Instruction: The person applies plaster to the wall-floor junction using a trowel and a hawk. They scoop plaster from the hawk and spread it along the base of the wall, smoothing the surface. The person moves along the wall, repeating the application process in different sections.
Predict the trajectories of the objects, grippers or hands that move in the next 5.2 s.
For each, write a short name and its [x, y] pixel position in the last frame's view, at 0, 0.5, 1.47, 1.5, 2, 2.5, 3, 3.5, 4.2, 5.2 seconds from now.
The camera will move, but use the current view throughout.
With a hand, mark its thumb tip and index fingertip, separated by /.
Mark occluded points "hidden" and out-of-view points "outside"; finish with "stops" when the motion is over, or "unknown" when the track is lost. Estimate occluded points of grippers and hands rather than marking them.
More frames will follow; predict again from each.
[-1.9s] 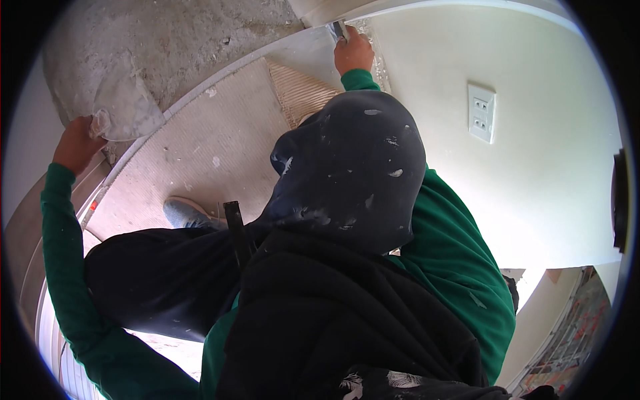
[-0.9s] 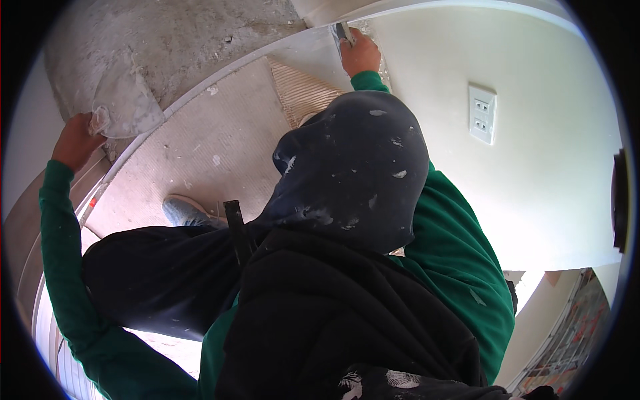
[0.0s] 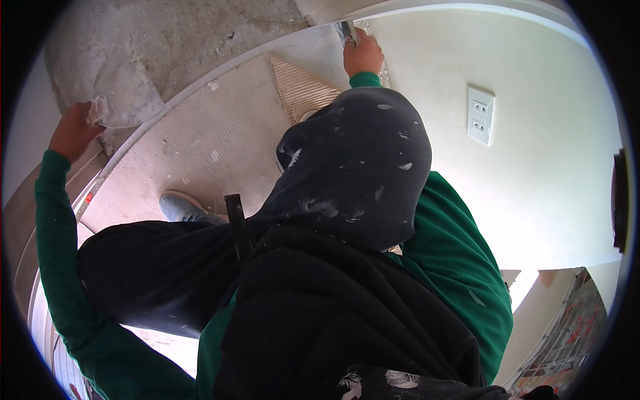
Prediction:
pointed trowel with orange-tipped handle: [124, 92] [125, 93] [112, 110] [111, 110] [108, 107] [108, 102] [119, 97] [71, 85] [90, 106] [81, 119]
rectangular steel scraper with wooden grip: [346, 33] [343, 34] [341, 41] [341, 40] [337, 30] [341, 28] [316, 47] [268, 63] [354, 47] [340, 27]
left hand: [98, 126]/[90, 108] [101, 127]/[93, 111] [97, 137]/[90, 129] [97, 137]/[91, 130] [93, 136]/[85, 129] [93, 132]/[88, 125] [106, 126]/[102, 115] [84, 111]/[81, 111] [84, 129]/[77, 127] [77, 144]/[72, 139]
right hand: [349, 39]/[356, 29] [345, 40]/[352, 29] [345, 52]/[346, 43] [343, 50]/[344, 42] [342, 41]/[342, 31] [347, 39]/[349, 28] [320, 56]/[325, 39] [277, 78]/[269, 55] [362, 46]/[361, 46] [349, 26]/[345, 30]

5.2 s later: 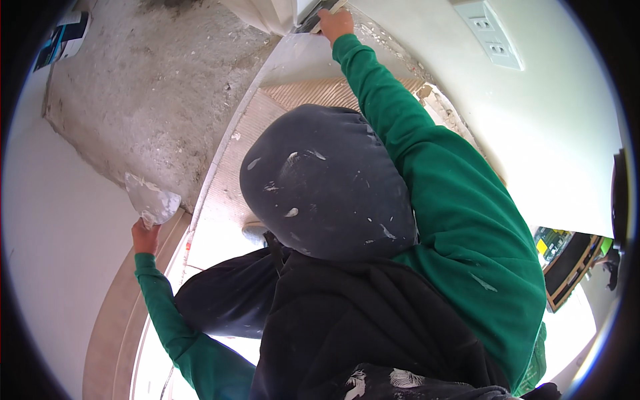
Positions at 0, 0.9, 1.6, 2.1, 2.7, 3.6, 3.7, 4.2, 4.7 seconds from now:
pointed trowel with orange-tipped handle: [153, 202] [179, 170] [140, 160] [149, 188] [123, 186] [130, 182] [134, 180] [152, 185] [184, 178]
rectangular steel scraper with wooden grip: [315, 17] [246, 100] [156, 62] [160, 128] [141, 153] [154, 154] [154, 153] [159, 144] [195, 133]
left hand: [157, 219]/[152, 217] [186, 195]/[183, 198] [152, 193]/[146, 192] [180, 197]/[174, 156] [150, 197]/[144, 176] [156, 200]/[155, 183] [158, 199]/[156, 181] [168, 207]/[169, 174] [176, 215]/[168, 206]
right hand: [321, 12]/[324, 16] [250, 117]/[227, 102] [161, 60]/[158, 60] [170, 137]/[172, 138] [302, 46]/[313, 24] [300, 55]/[310, 38] [275, 94]/[276, 79] [165, 151]/[172, 151] [197, 122]/[180, 123]

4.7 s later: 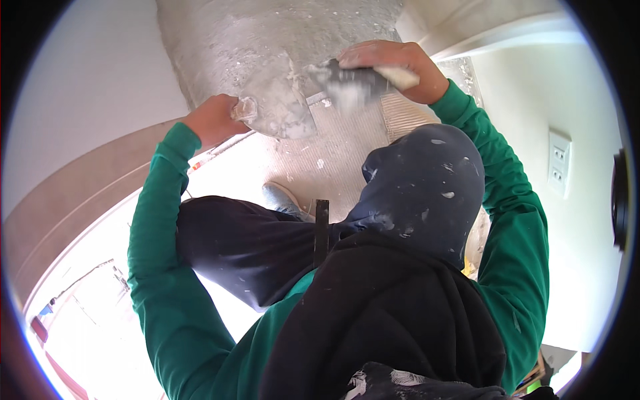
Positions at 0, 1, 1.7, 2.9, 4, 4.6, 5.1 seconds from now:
pointed trowel with orange-tipped handle: [278, 102] [230, 107] [228, 109] [306, 106] [290, 94] [212, 102] [207, 103]
rectangular steel scraper with wooden grip: [360, 80] [462, 92] [452, 73] [381, 62] [345, 72] [426, 104] [431, 85]
left hand: [244, 129]/[236, 114] [211, 127]/[210, 122] [214, 129]/[207, 127] [283, 132]/[276, 122] [251, 117]/[242, 104] [199, 127]/[195, 119] [195, 127]/[190, 123]
right hand: [369, 74]/[354, 60] [457, 100]/[453, 100] [449, 78]/[451, 83] [397, 76]/[384, 69] [389, 77]/[362, 69] [432, 108]/[428, 106] [436, 88]/[432, 90]

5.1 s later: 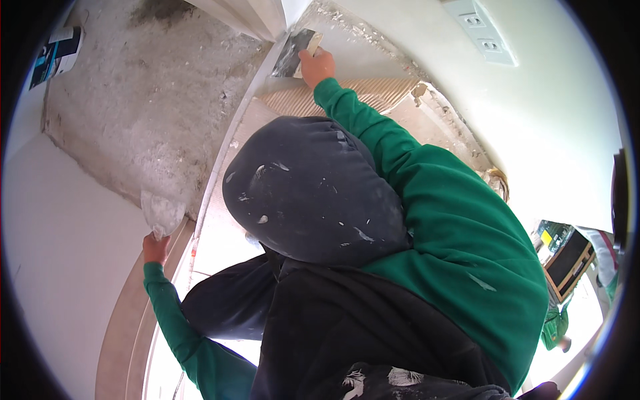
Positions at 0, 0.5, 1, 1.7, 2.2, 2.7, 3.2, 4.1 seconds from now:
rectangular steel scraper with wooden grip: [296, 53] [279, 53] [303, 54] [290, 48] [295, 51] [285, 48] [305, 47] [303, 48]
right hand: [301, 53]/[303, 55] [279, 49]/[288, 52] [307, 55]/[312, 57] [293, 48]/[297, 50] [298, 50]/[302, 52] [282, 46]/[293, 48] [307, 44]/[312, 47] [309, 45]/[312, 46]

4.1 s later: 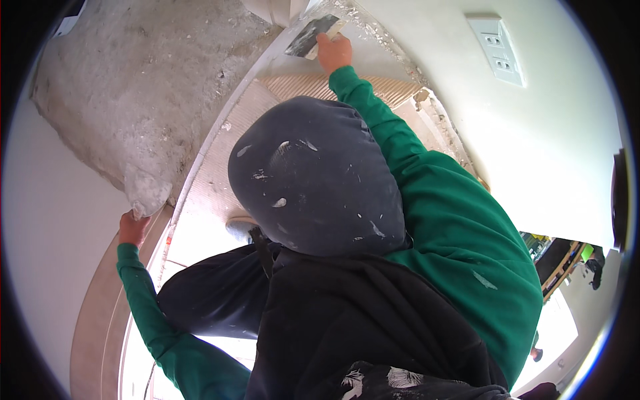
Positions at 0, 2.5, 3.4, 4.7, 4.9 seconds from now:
pointed trowel with orange-tipped handle: [147, 190] [181, 168] [175, 170] [174, 168] [183, 167]
rectangular steel scraper with wooden grip: [313, 37] [324, 44] [315, 21] [290, 57] [235, 101]
left hand: [147, 215]/[143, 213] [163, 200]/[154, 190] [162, 199]/[150, 192] [164, 200]/[153, 188] [172, 194]/[165, 181]
right hand: [320, 35]/[322, 37] [323, 40]/[334, 32] [320, 24]/[323, 13] [296, 56]/[300, 43] [225, 97]/[219, 89]

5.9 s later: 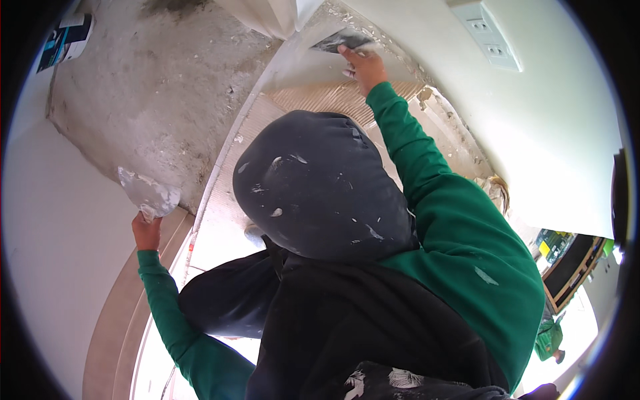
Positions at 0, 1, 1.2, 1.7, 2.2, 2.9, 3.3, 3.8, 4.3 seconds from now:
pointed trowel with orange-tipped handle: [150, 194] [150, 198] [151, 199] [151, 203] [154, 199] [177, 175] [140, 172] [143, 190] [143, 194]
rectangular steel scraper with wooden grip: [342, 42] [327, 22] [326, 21] [320, 19] [336, 20] [209, 136] [323, 68] [314, 56] [312, 54]
left hand: [160, 211]/[155, 210] [158, 216]/[155, 217] [159, 217]/[155, 218] [160, 222]/[155, 219] [162, 220]/[157, 217] [182, 188]/[182, 188] [158, 183]/[158, 189] [158, 207]/[156, 213] [158, 211]/[157, 214]
right hand: [343, 49]/[345, 51] [329, 20]/[336, 27] [327, 19]/[336, 26] [330, 12]/[333, 18] [348, 19]/[350, 18] [242, 138]/[219, 138] [316, 71]/[312, 74] [307, 50]/[297, 53] [308, 47]/[296, 49]

